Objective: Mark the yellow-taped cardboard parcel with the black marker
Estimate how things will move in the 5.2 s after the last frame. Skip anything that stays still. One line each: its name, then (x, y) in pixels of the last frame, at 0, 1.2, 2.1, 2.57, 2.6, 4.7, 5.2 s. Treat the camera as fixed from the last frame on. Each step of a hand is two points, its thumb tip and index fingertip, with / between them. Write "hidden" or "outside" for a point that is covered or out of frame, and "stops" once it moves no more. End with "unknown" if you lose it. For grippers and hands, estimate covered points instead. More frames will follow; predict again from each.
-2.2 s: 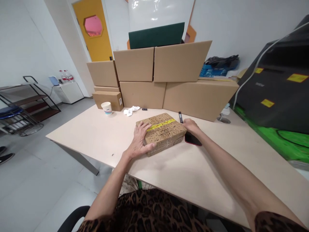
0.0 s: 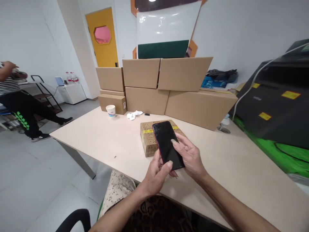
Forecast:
black smartphone with red edge: (168, 145) (162, 142) (166, 143) (173, 146) (174, 146) (213, 148) (212, 149)
left hand: (173, 161)/(171, 148) (163, 158)/(162, 146) (166, 159)/(165, 144) (172, 162)/(171, 146) (173, 163)/(171, 146) (164, 164)/(161, 147) (145, 149)/(143, 140)
right hand: (173, 141)/(171, 134) (168, 145)/(166, 133) (171, 149)/(171, 135) (177, 154)/(178, 138) (178, 155)/(179, 139) (213, 150)/(217, 150) (217, 147)/(220, 147)

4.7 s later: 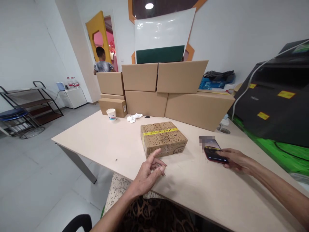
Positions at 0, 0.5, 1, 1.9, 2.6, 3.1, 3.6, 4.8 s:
yellow-taped cardboard parcel: (163, 139) (163, 139) (162, 137) (163, 132) (167, 133) (170, 128) (167, 133) (170, 129)
left hand: (165, 166)/(161, 149) (146, 152)/(144, 143) (145, 155)/(144, 132) (146, 127)/(143, 125) (146, 133)/(144, 128) (149, 138)/(145, 125) (148, 136)/(144, 126) (145, 119)/(155, 119)
right hand: (214, 151)/(218, 152) (218, 149)/(220, 148) (178, 145)/(176, 136) (183, 129)/(180, 127) (198, 129)/(190, 126) (197, 127)/(190, 129) (193, 129)/(188, 129) (181, 135)/(181, 134)

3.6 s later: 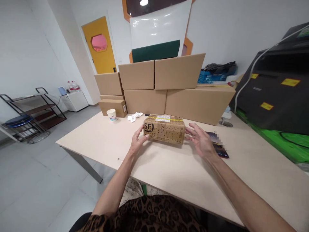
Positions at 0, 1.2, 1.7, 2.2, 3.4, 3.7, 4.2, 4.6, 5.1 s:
yellow-taped cardboard parcel: (164, 130) (166, 126) (178, 125) (172, 134) (162, 136) (165, 135) (174, 134) (168, 131) (171, 132)
left hand: (149, 135)/(144, 125) (144, 118)/(155, 117) (158, 129)/(163, 121) unknown
right hand: (192, 124)/(188, 125) (182, 132)/(182, 130) (188, 130)/(181, 127) (185, 129)/(178, 127) (186, 131)/(178, 128) (181, 133)/(175, 128) (192, 127)/(177, 127) (185, 129)/(180, 128) (183, 131)/(179, 133)

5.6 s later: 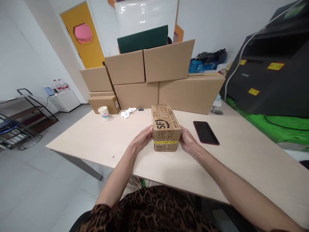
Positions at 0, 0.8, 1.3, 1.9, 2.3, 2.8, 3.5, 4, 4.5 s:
yellow-taped cardboard parcel: (166, 128) (173, 127) (171, 123) (168, 124) (162, 123) (158, 120) (168, 127) (163, 124) (173, 124)
left hand: (155, 128)/(158, 124) (154, 129)/(156, 121) (155, 129)/(161, 126) (151, 126)/(160, 125) (138, 119)/(141, 117) (145, 124)/(147, 114) (152, 135)/(156, 118) (149, 126)/(153, 117) (165, 147)/(160, 128)
right hand: (173, 125)/(171, 126) (180, 129)/(178, 132) unknown

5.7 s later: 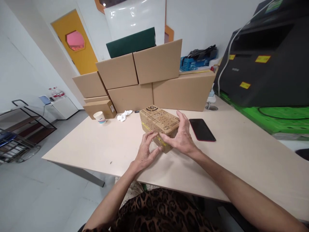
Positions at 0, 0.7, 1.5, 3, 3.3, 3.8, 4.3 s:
yellow-taped cardboard parcel: (159, 127) (155, 136) (156, 130) (148, 129) (148, 129) (153, 129) (152, 130)
black marker: (162, 115) (162, 115) (162, 115) (174, 112) (188, 108) (196, 116) (189, 121)
left hand: (161, 147)/(157, 133) (137, 142)/(137, 122) (143, 148)/(131, 120) (139, 149)/(124, 124) (138, 149)/(123, 124) (142, 148)/(129, 122) (142, 148)/(129, 122)
right hand: (160, 135)/(176, 110) (173, 145)/(169, 117) (171, 143)/(173, 109) (169, 120)/(173, 119) (175, 109)/(181, 111) (176, 117)/(178, 120) (171, 122)/(175, 127)

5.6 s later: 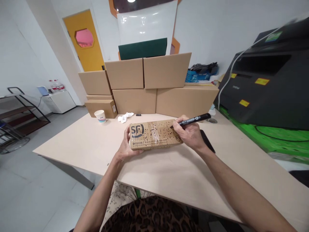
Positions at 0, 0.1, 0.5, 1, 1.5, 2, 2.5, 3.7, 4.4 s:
black smartphone with red edge: (207, 141) (207, 141) (207, 141) (207, 141) (207, 141) (207, 141) (207, 141) (198, 141) hidden
black marker: (192, 121) (194, 120) (183, 121) (181, 119) (186, 121) (194, 119) (178, 139) (178, 145) hidden
left hand: (143, 152)/(132, 124) (143, 152)/(132, 124) (142, 152)/(131, 124) (143, 152)/(131, 124) (143, 151)/(131, 124) (142, 148)/(131, 123) (142, 142)/(135, 119) (135, 140)/(119, 123) (172, 146)/(169, 135)
right hand: (172, 122)/(177, 128) (172, 122)/(177, 128) (167, 123)/(171, 128) (163, 123)/(167, 127) (165, 126)/(169, 131) (183, 122)/(187, 130) (175, 139)/(176, 140) (194, 134)/(200, 136) (173, 130)/(175, 122)

